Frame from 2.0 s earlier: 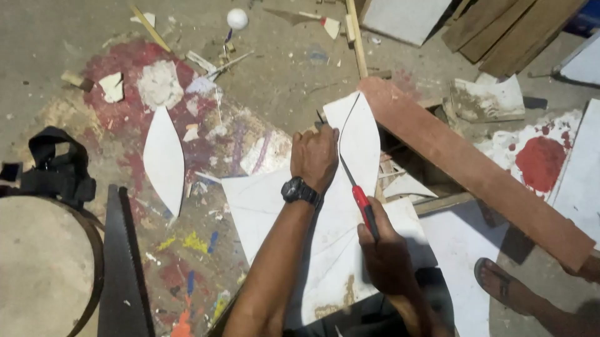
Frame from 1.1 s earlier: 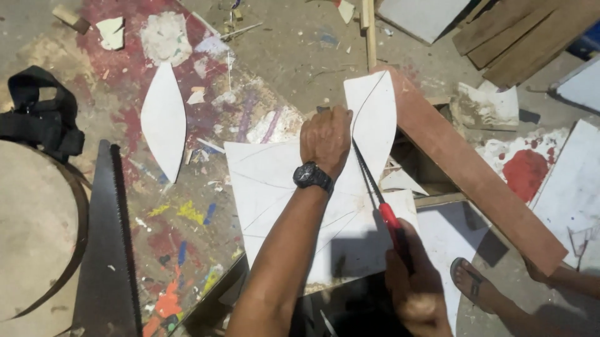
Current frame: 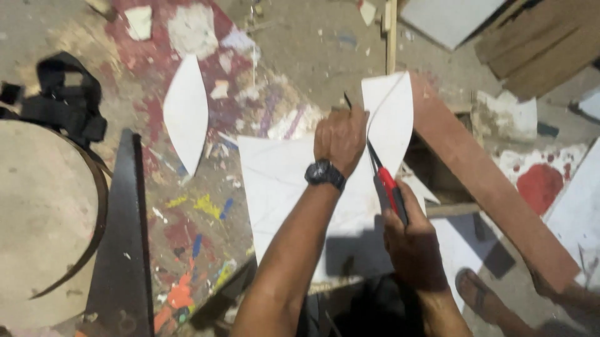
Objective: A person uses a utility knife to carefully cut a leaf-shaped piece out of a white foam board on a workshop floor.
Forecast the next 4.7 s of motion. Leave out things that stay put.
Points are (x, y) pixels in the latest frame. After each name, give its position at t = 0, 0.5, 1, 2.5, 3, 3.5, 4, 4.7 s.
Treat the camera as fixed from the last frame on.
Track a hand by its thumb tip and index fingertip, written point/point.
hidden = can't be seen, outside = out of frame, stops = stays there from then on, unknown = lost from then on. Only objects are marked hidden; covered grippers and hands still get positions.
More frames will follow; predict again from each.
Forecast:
red-handled knife saw: (384, 175) (385, 188) (403, 229) (384, 179) (375, 172) (382, 186) (398, 225) (382, 186)
left hand: (365, 113)/(356, 109) (362, 110)/(353, 128) (361, 111)/(352, 126) (367, 114)/(357, 125) (362, 109)/(352, 123) stops
right hand: (391, 210)/(391, 183) (390, 218)/(389, 199) (414, 272)/(401, 230) (390, 212)/(393, 222) (378, 210)/(376, 178) (391, 224)/(394, 195) (406, 270)/(409, 232) (387, 222)/(392, 190)

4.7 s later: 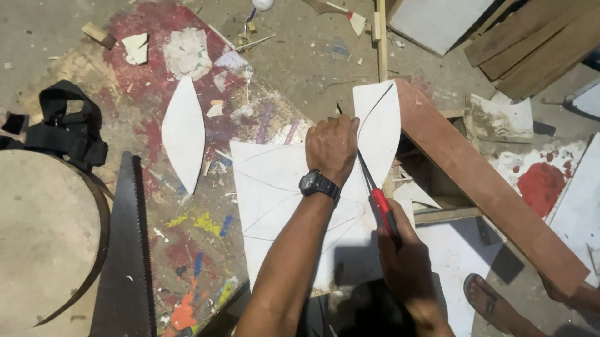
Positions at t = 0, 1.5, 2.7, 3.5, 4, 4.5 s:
red-handled knife saw: (378, 196) (409, 263) (374, 191) (395, 223) (380, 199) (418, 280)
right hand: (385, 231)/(388, 199) (420, 297)/(425, 285) (383, 228)/(388, 198) (415, 252)/(415, 267) (391, 241)/(395, 210) (432, 328)/(435, 295)

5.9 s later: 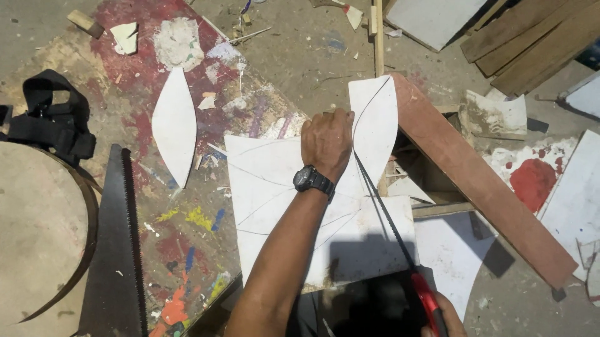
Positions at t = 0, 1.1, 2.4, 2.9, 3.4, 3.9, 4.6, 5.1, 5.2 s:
red-handled knife saw: (415, 273) (381, 214) (409, 265) (368, 185) (395, 232) (364, 174) (363, 165) (383, 214) (366, 182)
left hand: (350, 115)/(343, 129) (351, 115)/(343, 128) (351, 115)/(344, 127) (351, 116)/(343, 127) (352, 114)/(345, 127) (350, 111)/(343, 126) (349, 109)/(343, 114) stops
right hand: (418, 322)/(426, 292) (393, 261)/(398, 223) (426, 301)/(421, 278) (375, 219)/(379, 187) (400, 274)/(406, 241) (367, 209)/(370, 179) (366, 200)/(373, 171) (382, 244)/(389, 213) (370, 218)/(379, 190)

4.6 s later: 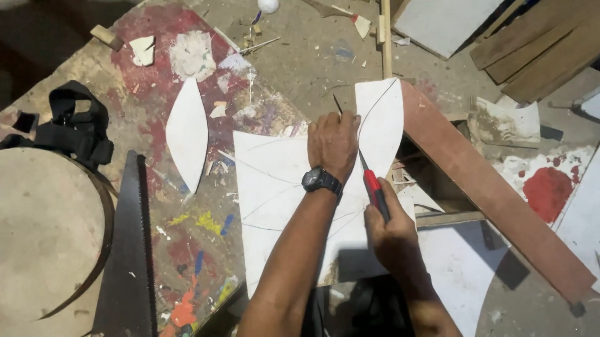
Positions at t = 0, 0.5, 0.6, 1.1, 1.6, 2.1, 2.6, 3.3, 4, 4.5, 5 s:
red-handled knife saw: (369, 176) (389, 224) (372, 192) (399, 247) (370, 180) (405, 258) (374, 190) (376, 193) (376, 193) (402, 252) (374, 195)
right hand: (372, 210)/(379, 182) (389, 254)/(396, 223) (377, 228)/(385, 200) (403, 284)/(406, 251) (372, 214)/(379, 185) (411, 294)/(411, 267) (380, 226)/(385, 195) (382, 226)/(383, 197) (383, 227)/(383, 218) (406, 287)/(408, 260) (377, 229)/(385, 198)

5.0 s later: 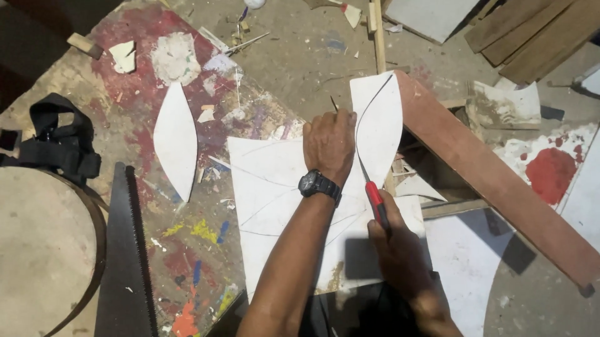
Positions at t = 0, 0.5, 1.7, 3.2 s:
red-handled knife saw: (371, 188) (389, 223) (408, 254) (402, 242)
right hand: (375, 223)/(383, 191) (394, 259)/(395, 221) (426, 290)/(422, 262) (414, 286)/(419, 247)

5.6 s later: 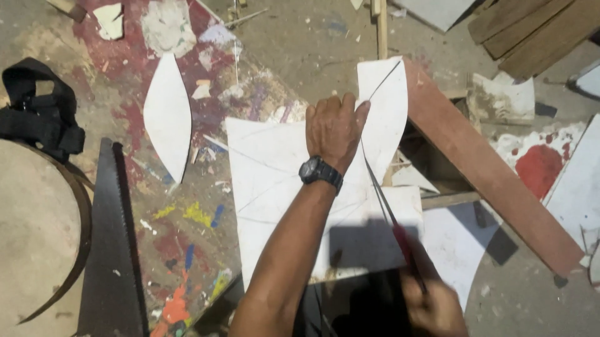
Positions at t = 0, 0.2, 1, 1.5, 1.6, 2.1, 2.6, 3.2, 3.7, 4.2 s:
red-handled knife saw: (398, 230) (400, 235) (409, 253) (389, 199) (398, 207) (402, 232) (403, 237) (419, 268) (399, 232) (386, 206)

